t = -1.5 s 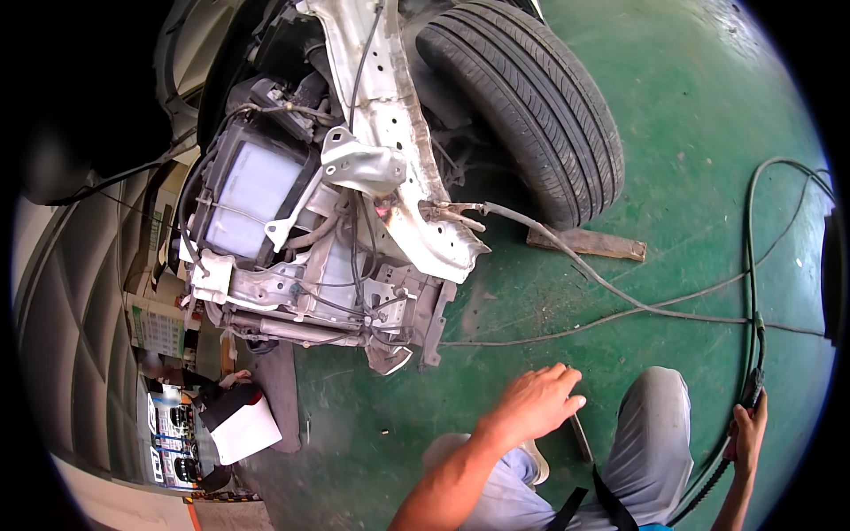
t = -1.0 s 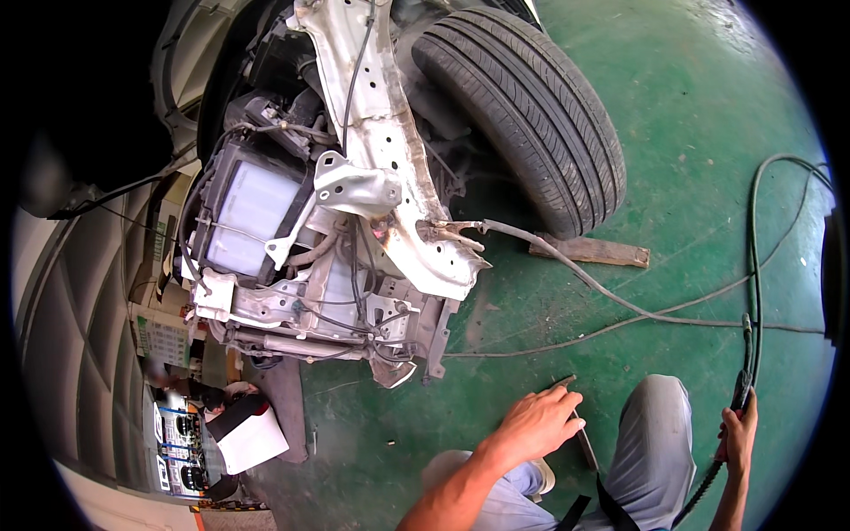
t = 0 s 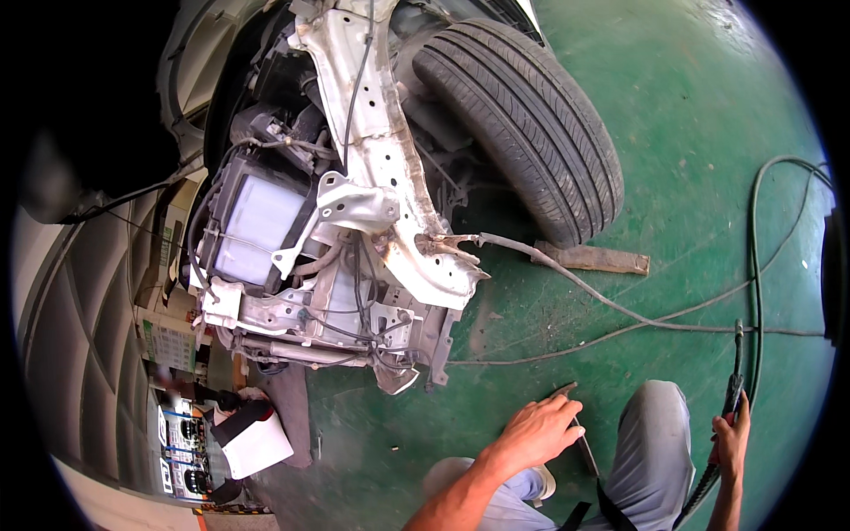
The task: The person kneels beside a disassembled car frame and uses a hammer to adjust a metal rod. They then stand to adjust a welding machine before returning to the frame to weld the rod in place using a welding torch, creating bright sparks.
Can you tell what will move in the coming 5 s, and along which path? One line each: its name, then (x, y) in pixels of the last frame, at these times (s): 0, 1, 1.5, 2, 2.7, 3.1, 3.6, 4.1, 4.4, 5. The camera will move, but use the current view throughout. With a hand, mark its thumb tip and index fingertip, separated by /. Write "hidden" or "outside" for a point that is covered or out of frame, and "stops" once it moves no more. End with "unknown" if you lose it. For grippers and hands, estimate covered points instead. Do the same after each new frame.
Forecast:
left hand: (578, 429)/(575, 407) (587, 421)/(576, 408) (586, 420)/(579, 404) (585, 377)/(569, 344) (458, 247)/(477, 218) (462, 249)/(477, 219) (464, 248)/(480, 220) (462, 248)/(481, 222) (443, 255)/(480, 230) (444, 249)/(479, 234)
right hand: (721, 422)/(742, 388) (722, 421)/(741, 386) (720, 420)/(739, 386) (717, 417)/(735, 385) (720, 420)/(738, 387) (718, 422)/(735, 391) (715, 424)/(732, 391) (711, 427)/(727, 398) stops

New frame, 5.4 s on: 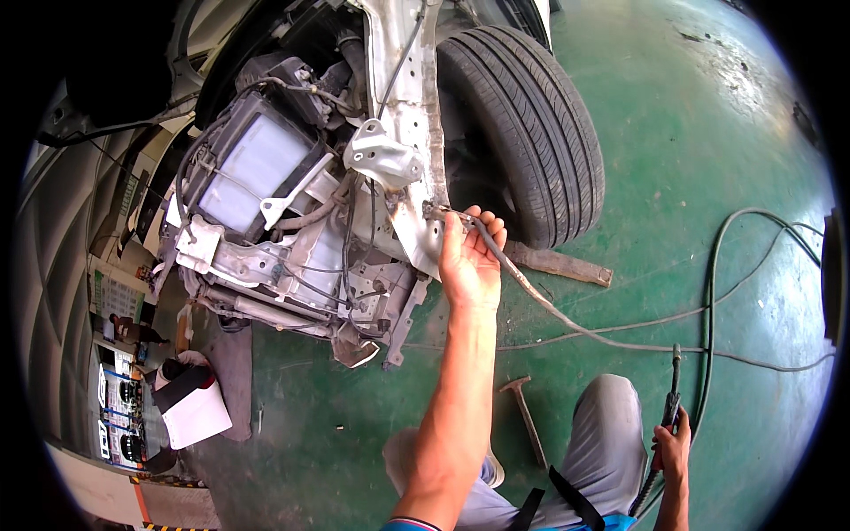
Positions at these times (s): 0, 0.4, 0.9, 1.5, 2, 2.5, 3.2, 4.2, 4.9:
metal ground clamp on grey cable: (450, 215) (451, 216) (448, 216) (450, 215) (449, 211) (422, 261) (394, 270) (352, 204) (373, 204)
left hand: (444, 215)/(476, 209) (452, 218)/(476, 207) (425, 225)/(475, 196) (446, 218)/(474, 198) (453, 210)/(477, 205) (417, 251)/(445, 255) (420, 281)/(424, 271) (369, 202)/(371, 200) (393, 212)/(393, 211)

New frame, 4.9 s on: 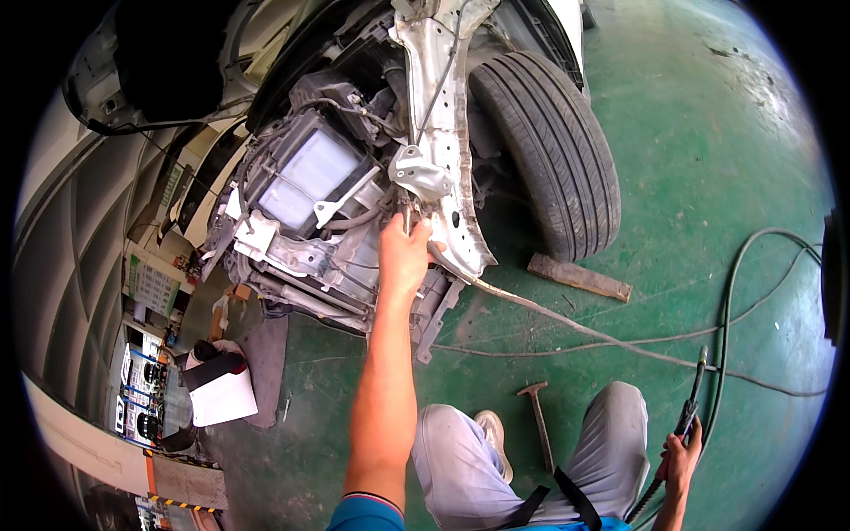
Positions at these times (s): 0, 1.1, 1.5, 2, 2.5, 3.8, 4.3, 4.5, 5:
welding torch with red and black handle: (687, 417) (683, 420) (679, 423) (671, 422) (665, 420) (664, 422) (670, 420) stops
metal ground clamp on grey cable: (413, 212) (433, 235) (430, 259) (418, 224) (415, 214) (427, 214) (407, 225) (405, 223) (406, 216)
left hand: (429, 219)/(429, 219) (438, 246)/(458, 235) (416, 253)/(449, 232) (412, 234)/(422, 231) (433, 214)/(414, 223) (448, 216)/(414, 225) (416, 225)/(418, 220) (415, 222)/(416, 215) (416, 221)/(403, 221)

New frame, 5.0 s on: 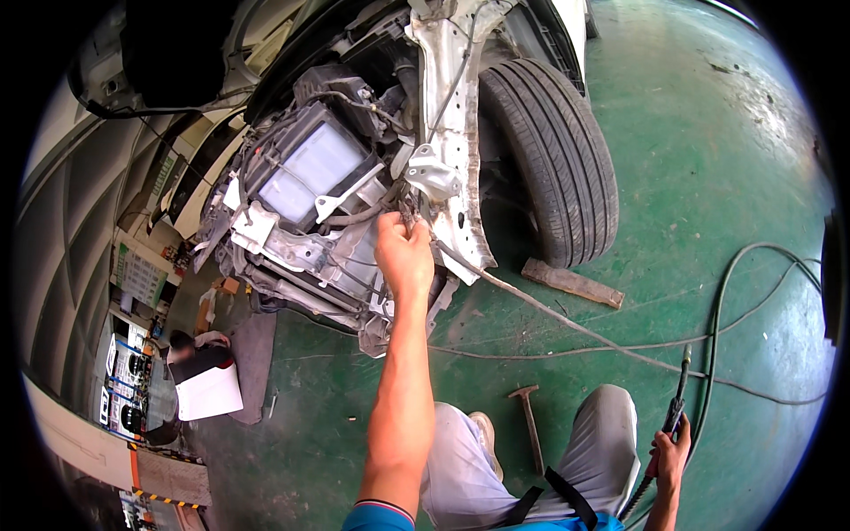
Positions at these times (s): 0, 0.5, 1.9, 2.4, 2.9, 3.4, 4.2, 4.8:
welding torch with red and black handle: (675, 414) (677, 414) (701, 355) (671, 367) (644, 371) (619, 349) stops
metal hammer: (531, 423) (531, 423) (531, 423) (531, 423) (531, 423) (529, 414) (570, 247) (521, 223)
metal ground clamp on grey cable: (410, 215) (423, 210) (418, 232) (417, 229) (422, 221) (430, 226) (430, 235) (433, 235)
left hand: (421, 221)/(407, 220) (430, 224)/(413, 214) (429, 241)/(423, 244) (430, 238)/(424, 240) (431, 231)/(425, 234) (438, 236)/(436, 245) (437, 241)/(434, 246) (441, 242)/(438, 242)
right hand: (661, 435)/(680, 411) (660, 436)/(679, 413) (661, 438)/(670, 392) (662, 417)/(677, 387) (640, 395)/(662, 379) (520, 436)/(533, 422) (547, 261)/(555, 249) (517, 233)/(516, 224)

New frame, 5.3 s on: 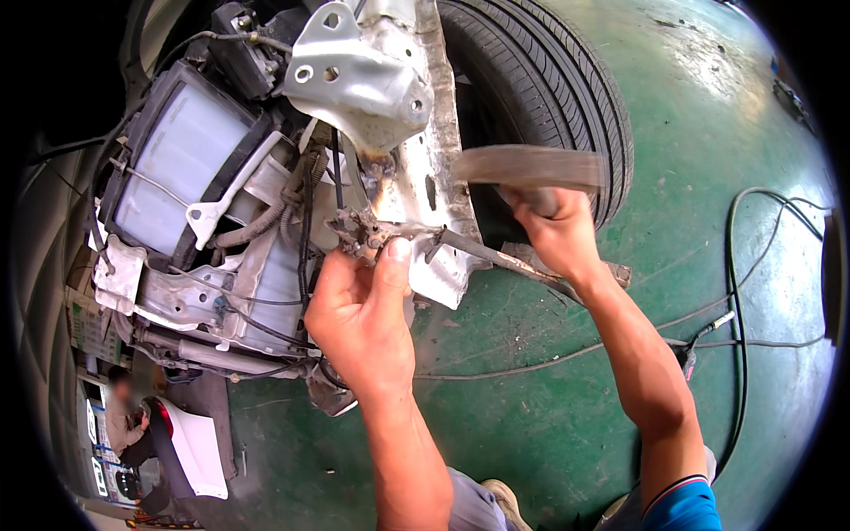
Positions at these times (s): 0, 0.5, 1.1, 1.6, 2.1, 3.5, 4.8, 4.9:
metal hammer: (535, 189) (534, 192) (534, 206) (521, 202) (526, 206) (525, 200) (535, 174) (535, 174)
right hand: (512, 210)/(509, 198) (511, 214)/(507, 191) (512, 219)/(512, 203) (517, 211)/(522, 203) (548, 180)/(534, 153) (553, 178)/(536, 155) (535, 214)/(555, 219) (523, 214)/(550, 214)

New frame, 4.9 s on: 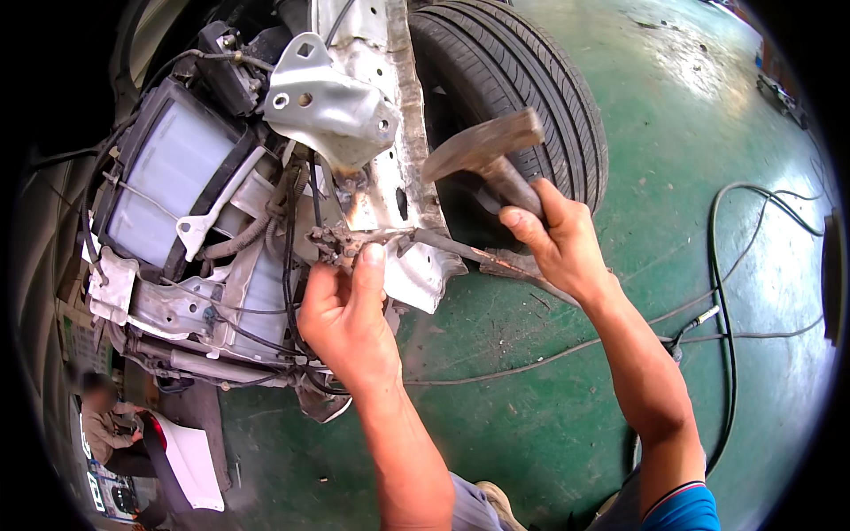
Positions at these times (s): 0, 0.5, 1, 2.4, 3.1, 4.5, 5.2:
metal hammer: (507, 179) (503, 183) (540, 424) (610, 485) hidden hidden hidden
metal ground clamp on grey cable: (351, 242) (352, 239) (346, 253) (434, 444) hidden hidden hidden
left hand: (369, 248)/(369, 251) (371, 247)/(372, 256) (368, 262)/(363, 262) (388, 519)/(379, 523) (722, 499)/(695, 506) unknown
right hand: (496, 219)/(524, 217) (518, 223)/(555, 221) (531, 435)/(543, 439) outside unknown

